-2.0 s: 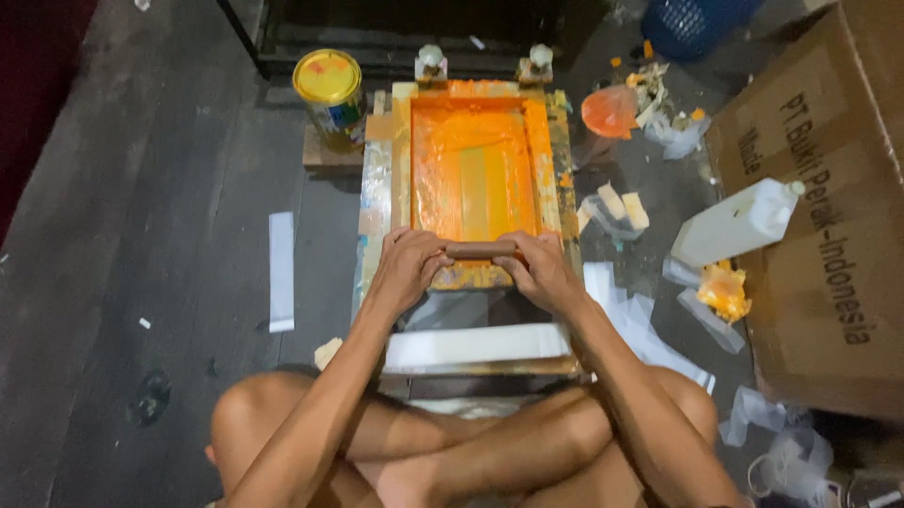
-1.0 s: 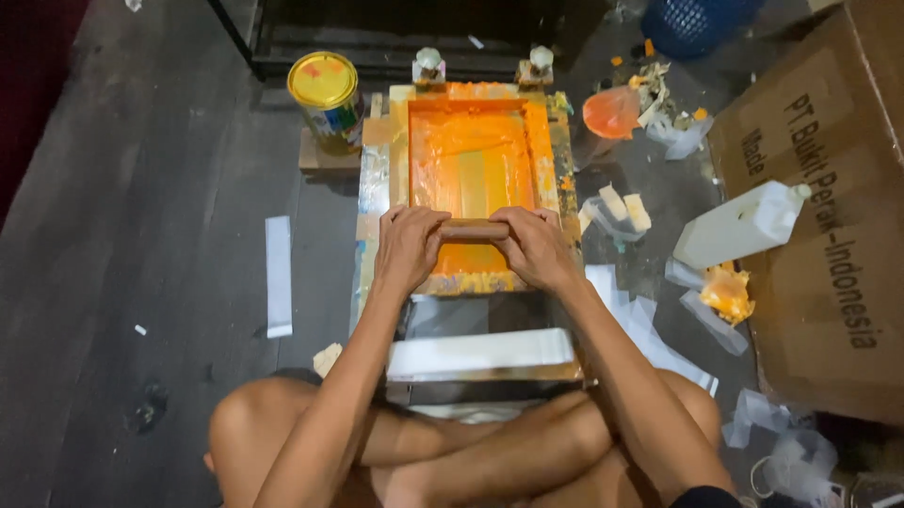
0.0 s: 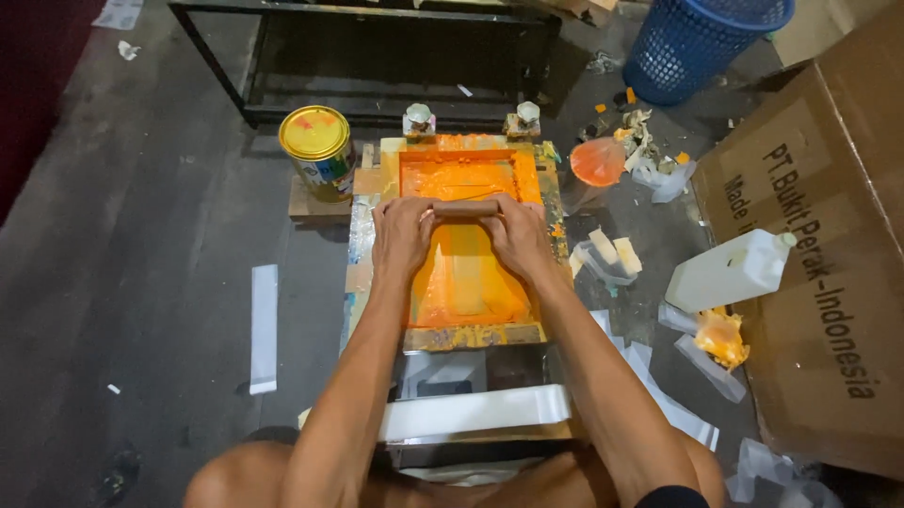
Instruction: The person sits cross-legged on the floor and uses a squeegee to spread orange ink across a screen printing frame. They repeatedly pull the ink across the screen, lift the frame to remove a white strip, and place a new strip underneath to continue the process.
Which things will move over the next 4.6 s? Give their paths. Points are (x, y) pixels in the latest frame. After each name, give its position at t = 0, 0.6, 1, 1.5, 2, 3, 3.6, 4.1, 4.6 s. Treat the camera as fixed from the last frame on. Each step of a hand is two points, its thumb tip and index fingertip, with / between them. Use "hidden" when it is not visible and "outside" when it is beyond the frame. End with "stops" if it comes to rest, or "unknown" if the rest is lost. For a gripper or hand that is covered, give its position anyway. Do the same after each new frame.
wooden squeegee: (465, 209) (468, 294) (471, 309) (465, 230) (466, 262) (463, 229) (470, 302) (470, 261) (462, 234)
left hand: (431, 217)/(438, 211) (432, 304)/(438, 294) (442, 326)/(440, 316) (428, 239)/(439, 229) (432, 270)/(438, 262) (427, 237)/(436, 230) (434, 312)/(438, 305) (432, 270)/(441, 264) (426, 242)/(435, 234)
right hand: (484, 216)/(486, 215) (488, 301)/(493, 300) (494, 322)/(499, 317) (491, 236)/(484, 230) (481, 268)/(482, 268) (484, 234)/(478, 231) (488, 307)/(487, 304) (491, 261)/(482, 256) (487, 240)/(479, 234)

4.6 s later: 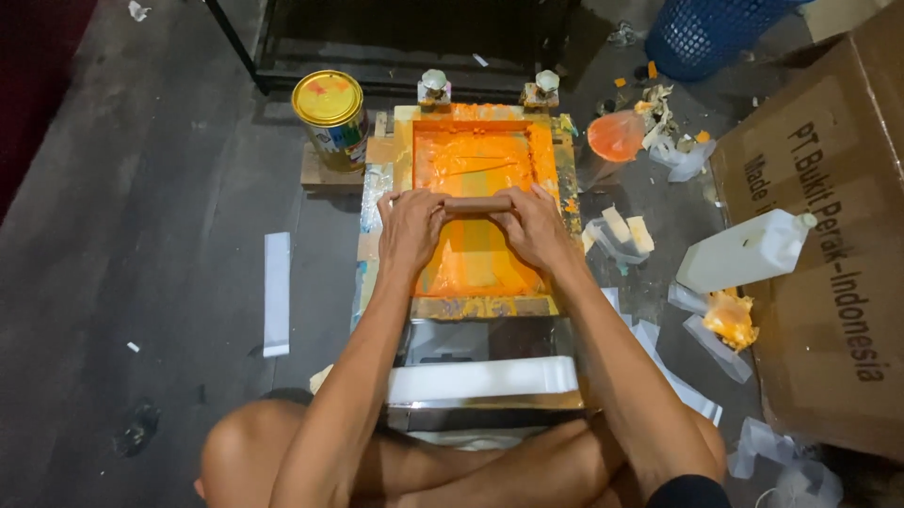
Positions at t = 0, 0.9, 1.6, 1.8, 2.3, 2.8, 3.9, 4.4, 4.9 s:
wooden squeegee: (476, 206) (483, 223) (475, 228) (479, 260) (482, 252) (475, 191) (523, 241) (555, 249) (552, 251)
left hand: (440, 214)/(449, 205) (448, 233)/(454, 225) (439, 234)/(450, 225) (443, 273)/(450, 260) (442, 263)/(451, 258) (441, 202)/(447, 192) (455, 270)/(441, 237) (441, 285)/(396, 249) (424, 306)/(382, 248)
right hand: (500, 213)/(493, 207) (505, 230)/(496, 222) (499, 234)/(491, 232) (498, 266)/(491, 265) (500, 261)/(495, 257) (497, 198)/(491, 194) (524, 258)/(539, 254) (548, 271)/(569, 282) (516, 342)/(516, 348)

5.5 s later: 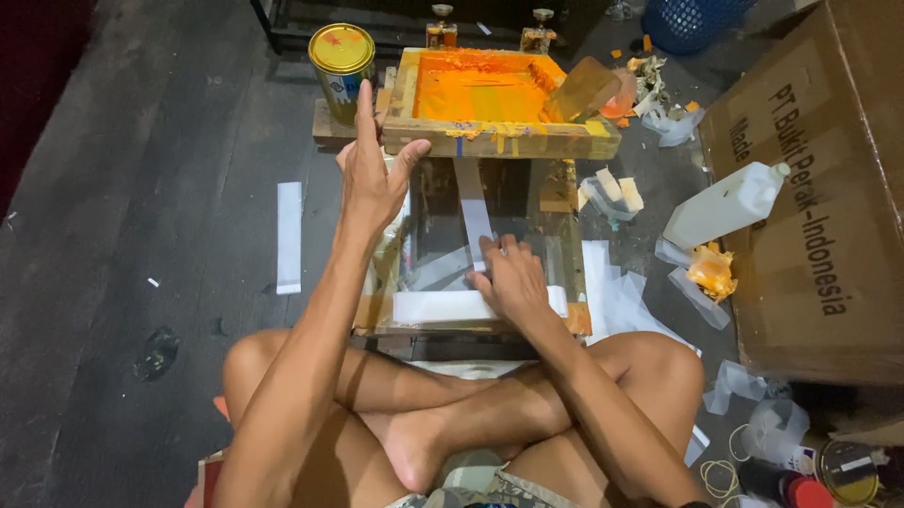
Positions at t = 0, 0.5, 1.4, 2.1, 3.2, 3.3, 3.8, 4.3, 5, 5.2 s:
wooden screen printing frame with orange ink: (489, 99) (486, 121) (478, 153) stops
translucent white strip: (473, 212) (460, 260) (341, 198) (284, 227) (292, 235) stops
left hand: (424, 142)/(363, 84) (443, 194)/(378, 104) (295, 220)/(335, 235) (287, 236)/(285, 234) (292, 247)/(284, 245) (292, 248)/(285, 245) (292, 234)/(289, 223) (424, 308)/(426, 293) (411, 282)/(411, 277) (400, 274)/(399, 257)
right hand: (472, 274)/(484, 242) (508, 268)/(499, 283) (392, 217)/(385, 206) (299, 253)/(301, 258) (307, 271)/(311, 263) (308, 272)/(310, 264) (347, 275)/(340, 255) (470, 310)/(476, 288) (523, 301)/(517, 290) (525, 300)/(517, 279)

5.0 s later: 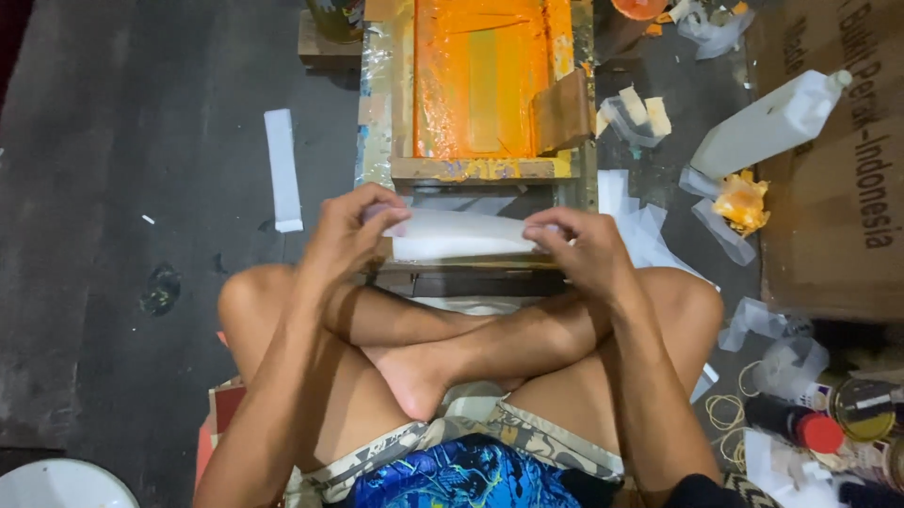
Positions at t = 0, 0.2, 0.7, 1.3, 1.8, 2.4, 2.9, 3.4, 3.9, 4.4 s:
wooden screen printing frame with orange ink: (483, 71) (483, 71) (483, 68) outside outside outside outside outside outside (482, 38)
translucent white strip: (463, 229) (462, 221) (519, 225) (470, 147) (478, 120) (478, 121) (480, 120) (480, 119) (481, 117) (481, 163)
left hand: (406, 213)/(406, 208) (394, 205)/(394, 186) (422, 187)/(387, 143) (407, 51)/(363, 33) (400, 15)/(362, 1) (401, 17)/(362, 3) (400, 17)/(363, 1) (400, 15)/outside (394, 13)/outside (421, 148)/(386, 116)
right hand: (530, 233)/(524, 221) (531, 231)/(523, 208) (605, 235)/(581, 223) (517, 193)/(530, 170) (464, 189)/(475, 169) (467, 192)/(483, 167) (465, 191)/(481, 166) (469, 194)/(480, 167) (472, 194)/(482, 164) (505, 212)/(496, 201)

